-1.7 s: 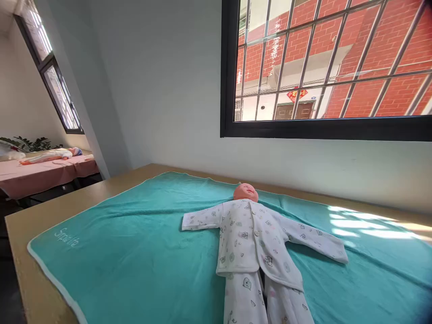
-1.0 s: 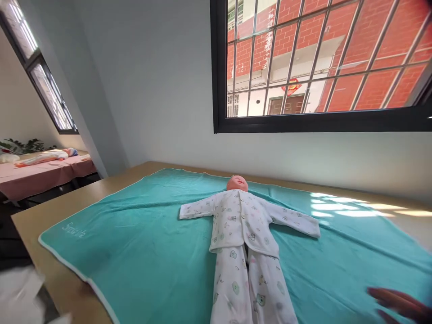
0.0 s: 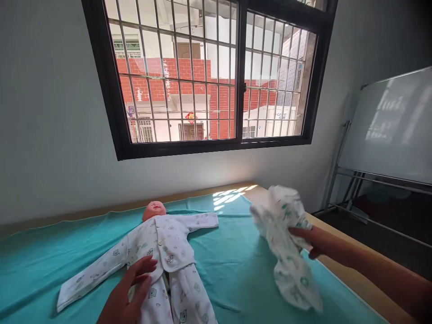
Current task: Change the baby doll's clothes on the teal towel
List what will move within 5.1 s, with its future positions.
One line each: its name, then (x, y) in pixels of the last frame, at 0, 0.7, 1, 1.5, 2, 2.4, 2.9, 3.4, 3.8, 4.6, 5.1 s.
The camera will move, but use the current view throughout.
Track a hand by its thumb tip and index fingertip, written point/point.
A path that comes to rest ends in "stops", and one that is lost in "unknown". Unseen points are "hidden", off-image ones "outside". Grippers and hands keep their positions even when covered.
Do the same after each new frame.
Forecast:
white printed button-up baby shirt: (160, 243) (160, 243) (160, 243) (160, 243) (158, 246) (160, 249) (160, 249) (157, 254) (158, 251) (157, 252) (159, 246)
white baby garment with teal cartoon print: (289, 257) (244, 243) stops
small white teal-patterned baby garment: (282, 212) (263, 217) (278, 208) hidden hidden hidden hidden hidden hidden hidden hidden
left hand: (150, 277)/(152, 261) (142, 218)/(143, 214) (140, 213)/(143, 211) (151, 222)/(158, 217) (150, 223)/(153, 215) (151, 225)/(156, 215) (151, 224)/(158, 216) (151, 230)/(160, 223) (151, 230)/(161, 224) (150, 232)/(159, 230) (154, 252)/(162, 242)
right hand: (292, 227)/(287, 231) (265, 206)/(264, 202) (280, 200)/(277, 197) (188, 237)/(189, 236) (154, 217)/(158, 223) (156, 215)/(158, 221) (159, 215)/(160, 216) unknown

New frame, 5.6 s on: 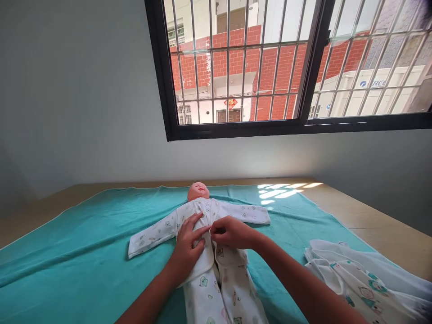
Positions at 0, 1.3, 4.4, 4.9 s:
baby doll: (198, 193) (198, 193) (211, 187) (206, 190)
white printed button-up baby shirt: (208, 229) (209, 229) (178, 243) (175, 250)
left hand: (201, 239)/(213, 227) (206, 238)/(210, 234) (158, 222)/(159, 230) (150, 216)/(156, 218)
right hand: (215, 237)/(216, 241) (214, 226)/(216, 231) (194, 208)/(195, 202) unknown

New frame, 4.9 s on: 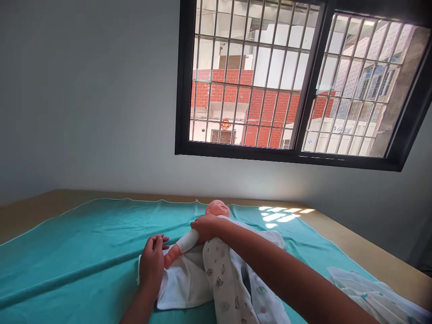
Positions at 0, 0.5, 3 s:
baby doll: (219, 210) (215, 213) (200, 212)
white printed button-up baby shirt: (186, 279) hidden (254, 264)
left hand: (159, 235)/(163, 238) (161, 236)/(161, 238) (226, 224)/(228, 225)

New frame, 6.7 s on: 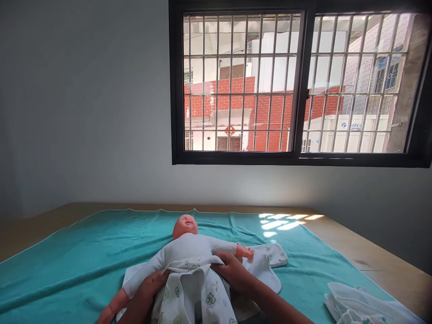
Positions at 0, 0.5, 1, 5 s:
white printed baby pants: (194, 293) (200, 295) (207, 297) hidden

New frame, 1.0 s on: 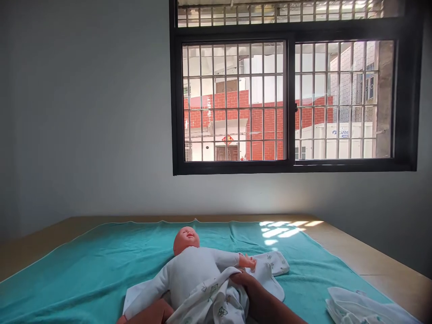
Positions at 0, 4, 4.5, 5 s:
white printed baby pants: (211, 303) hidden hidden outside

